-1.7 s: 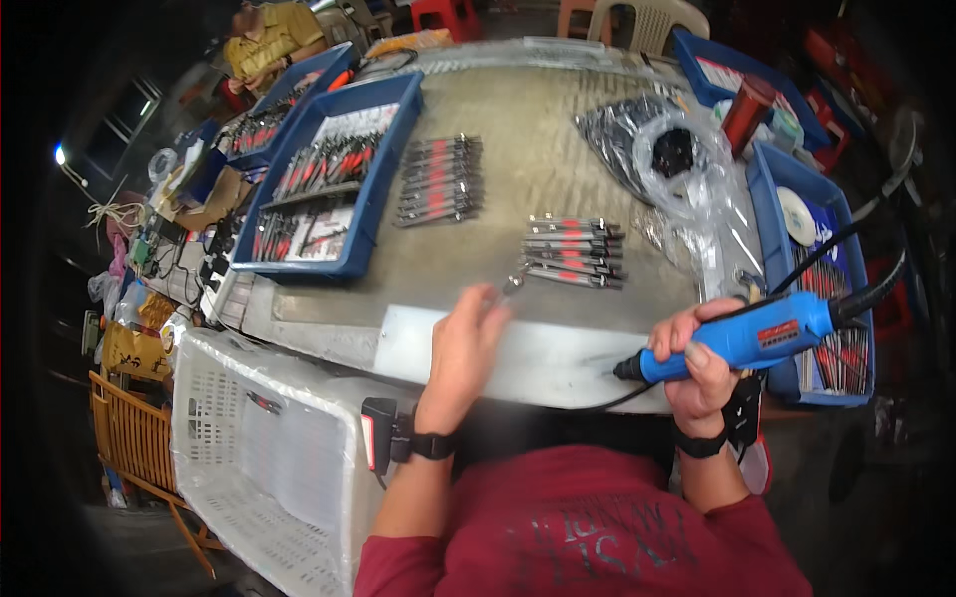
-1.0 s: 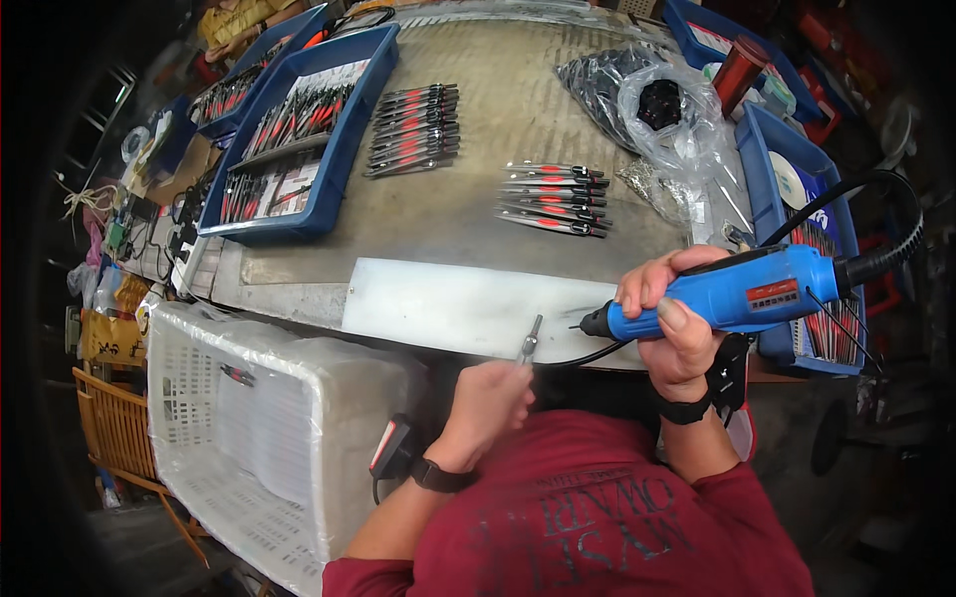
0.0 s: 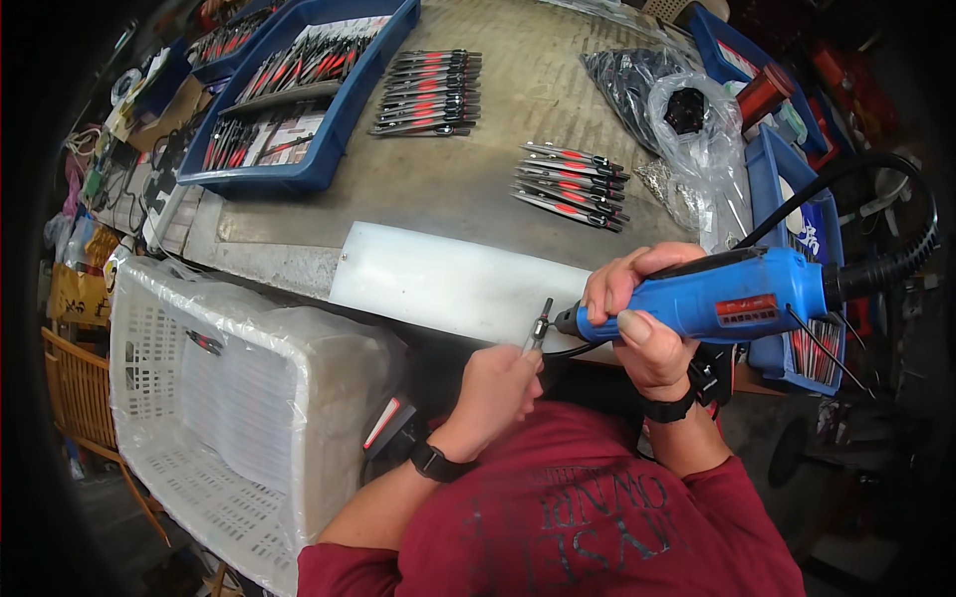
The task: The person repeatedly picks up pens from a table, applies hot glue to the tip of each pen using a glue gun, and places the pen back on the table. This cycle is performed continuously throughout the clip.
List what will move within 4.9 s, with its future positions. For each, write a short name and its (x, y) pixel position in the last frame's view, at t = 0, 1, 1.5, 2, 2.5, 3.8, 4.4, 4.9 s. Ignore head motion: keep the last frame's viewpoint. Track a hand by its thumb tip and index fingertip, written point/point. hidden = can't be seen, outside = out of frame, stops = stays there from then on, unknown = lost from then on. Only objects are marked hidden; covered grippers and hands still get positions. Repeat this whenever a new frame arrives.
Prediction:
blue electric hand tool: (711, 297) (662, 267) (667, 269) (657, 263) (600, 220) (752, 298) (743, 290) (743, 290)
silver and red pen: (538, 331) (540, 332) (542, 331) (541, 333) (539, 337) (571, 191) hidden hidden
left hand: (536, 353)/(539, 374) (537, 353)/(540, 382) (539, 351)/(541, 375) (539, 352)/(541, 383) (539, 353)/(542, 384) (575, 188)/(576, 184) (432, 142)/(426, 120) (441, 138)/(430, 120)
right hand: (613, 321)/(644, 252) (543, 310)/(570, 255) (562, 311)/(589, 240) (536, 306)/(562, 247) (513, 295)/(519, 241) (704, 304)/(719, 261) (700, 299)/(711, 255) (698, 296)/(710, 254)

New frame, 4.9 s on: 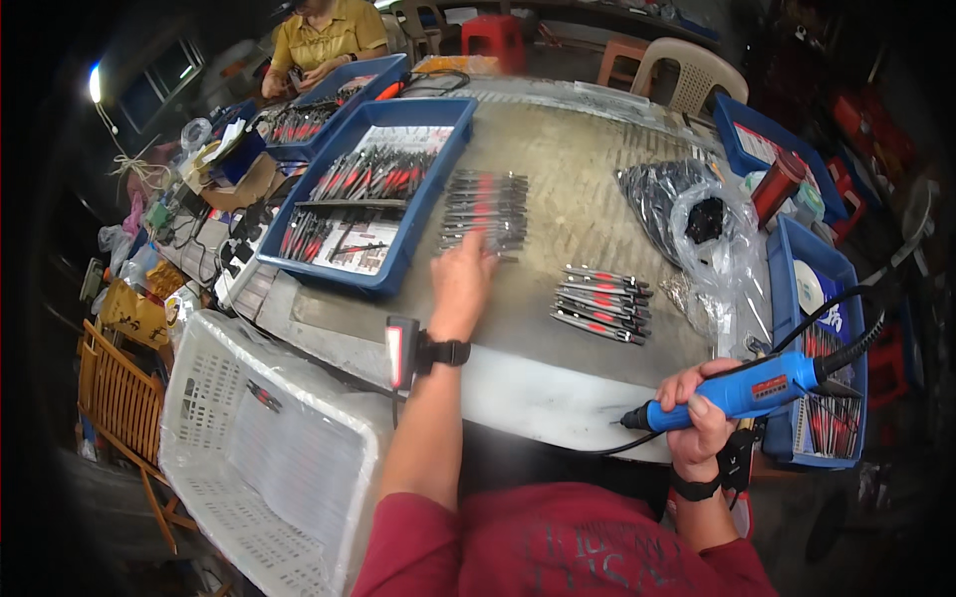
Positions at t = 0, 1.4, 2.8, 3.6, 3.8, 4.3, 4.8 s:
blue electric hand tool: (736, 393) (692, 405) (672, 391) (644, 373) (640, 363) (717, 397) (747, 416)
silver and red pen: (490, 258) (564, 427) (567, 427) (565, 430) (566, 431) (561, 406) (604, 298)
left hand: (493, 258)/(484, 241) (561, 446)/(565, 463) (567, 444)/(570, 461) (567, 445)/(568, 466) (567, 448)/(566, 471) (559, 426)/(563, 442) (592, 305)/(589, 292)
right hand: (694, 402)/(711, 363) (618, 426)/(652, 365) (586, 419)/(608, 364) (553, 404)/(572, 363) (550, 398)/(560, 364) (633, 410)/(664, 360) (687, 424)/(718, 376)

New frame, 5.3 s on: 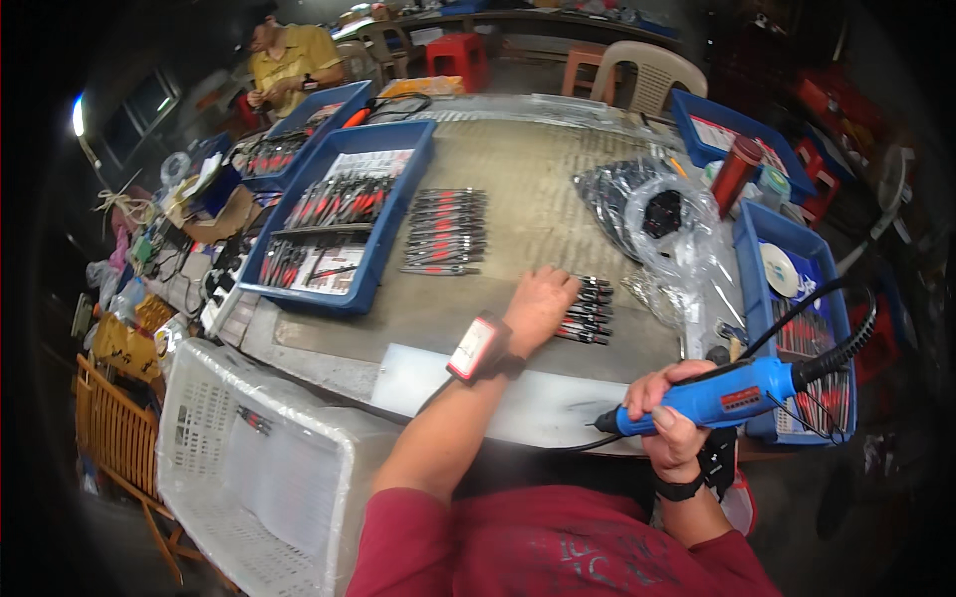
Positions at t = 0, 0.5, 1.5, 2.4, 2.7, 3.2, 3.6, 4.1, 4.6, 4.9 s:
blue electric hand tool: (713, 397) (706, 389) (704, 390) (664, 394) (652, 396) (647, 396) (628, 386) (617, 385) (614, 379) (609, 380)
silver and red pen: (438, 270) (445, 271) (516, 362) (534, 428) stops
left hand: (566, 300)/(567, 291) (447, 276)/(444, 265) (501, 384)/(500, 381) (534, 445)/(541, 462) (536, 446)/(542, 463) (537, 445)/(542, 462) (540, 447)/(544, 468) (542, 442)/(546, 461) stops
right hand: (656, 414)/(677, 369) (656, 406)/(675, 362) (651, 410)/(666, 359) (590, 418)/(620, 357) (576, 422)/(606, 364) (567, 421)/(594, 370) (531, 415)/(556, 380) (538, 417)/(549, 382) (539, 412)/(558, 362) (532, 413)/(552, 363)

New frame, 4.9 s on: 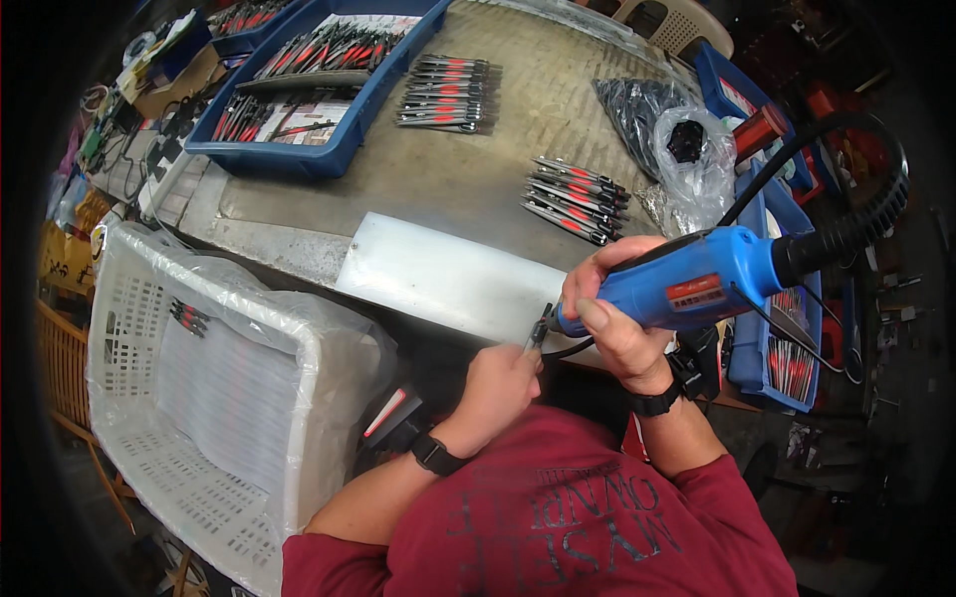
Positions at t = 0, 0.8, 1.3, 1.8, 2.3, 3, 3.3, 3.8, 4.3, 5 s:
blue electric hand tool: (675, 282) (625, 250) (749, 317) (749, 327) (738, 315) (733, 309) (731, 307) (733, 305) (734, 308) (712, 302)
silver and red pen: (538, 334) (539, 333) (550, 215) (582, 195) (569, 181) hidden hidden hidden hidden hidden
silver and red pen: (441, 125) (441, 125) (441, 125) (441, 125) (441, 125) (444, 131) (446, 133) (495, 135) (526, 330) (531, 333)
left hand: (534, 350)/(535, 372) (532, 354)/(533, 382) (539, 241)/(531, 237) (568, 217)/(578, 206) (566, 199)/(567, 182) (439, 138)/(435, 122) (440, 135)/(438, 121) (477, 152)/(478, 130) (518, 356)/(521, 369) (525, 356)/(530, 377)
right hand: (575, 310)/(605, 252) (537, 291)/(553, 252) (687, 315)/(711, 272) (695, 328)/(716, 284) (692, 318)/(708, 282) unknown

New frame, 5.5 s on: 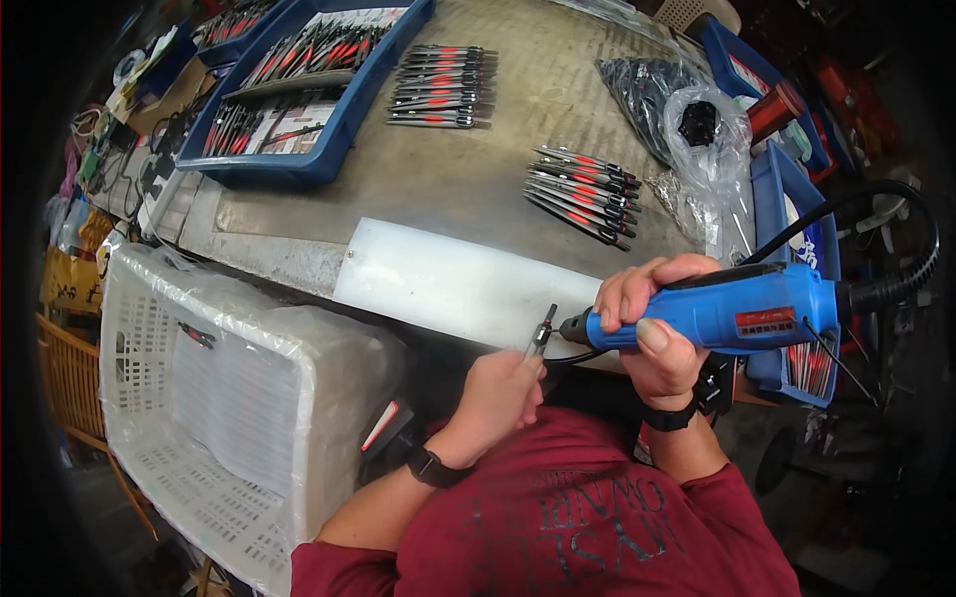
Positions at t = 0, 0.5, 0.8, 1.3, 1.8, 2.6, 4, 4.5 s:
blue electric hand tool: (720, 309) (704, 318) (688, 287) (716, 303) (698, 288) (630, 253) (759, 325) (757, 316)
silver and red pen: (541, 336) (541, 334) (541, 335) (542, 336) (542, 335) (538, 343) (597, 173) hidden
left hand: (537, 358)/(543, 380) (537, 359)/(543, 382) (539, 361)/(544, 386) (540, 356)/(545, 377) (540, 354)/(545, 375) (538, 362)/(541, 388) (578, 200)/(593, 183) (451, 128)/(454, 116)
right hand: (637, 337)/(672, 260) (588, 326)/(619, 279) (557, 315)/(596, 270) (592, 327)/(617, 264) (590, 320)/(615, 256) (525, 302)/(538, 271) (707, 331)/(728, 284) (712, 324)/(728, 282)

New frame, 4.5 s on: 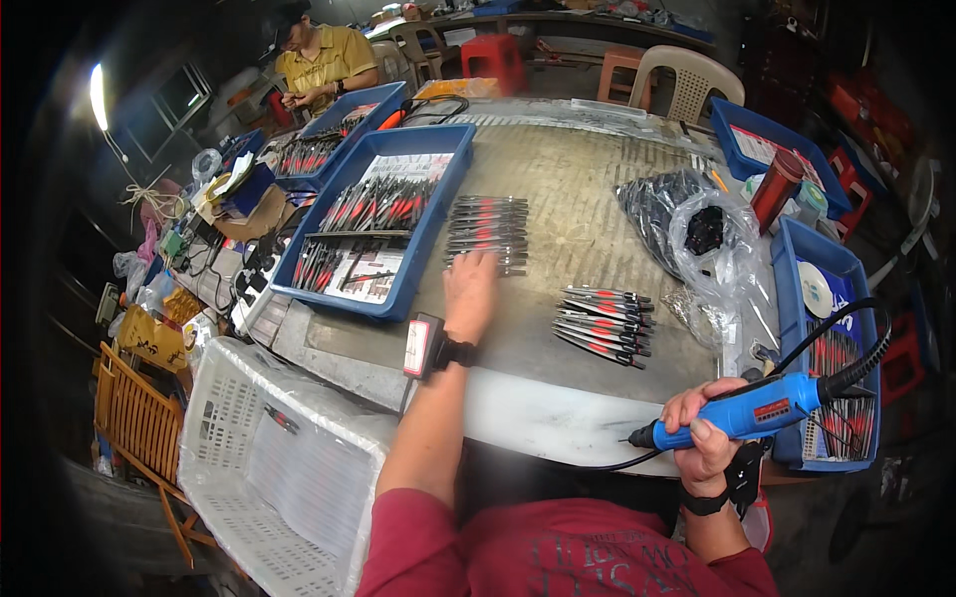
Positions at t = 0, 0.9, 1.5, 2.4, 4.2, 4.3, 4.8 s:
blue electric hand tool: (741, 412) (737, 411) (705, 423) (676, 426) (652, 414) (650, 414) (630, 392)
silver and red pen: (493, 270) (557, 414) (564, 446) stops
left hand: (496, 273)/(497, 262) (546, 431)/(549, 424) (560, 462)/(564, 477) (565, 460)/(569, 479) (570, 457)/(574, 475) (570, 457)/(574, 475) (569, 463)/(571, 483)
right hand: (693, 426)/(714, 386) (681, 425)/(709, 378) (642, 444)/(674, 384) (605, 448)/(638, 388) (572, 437)/(592, 392) (571, 440)/(589, 394) (545, 431)/(559, 396)

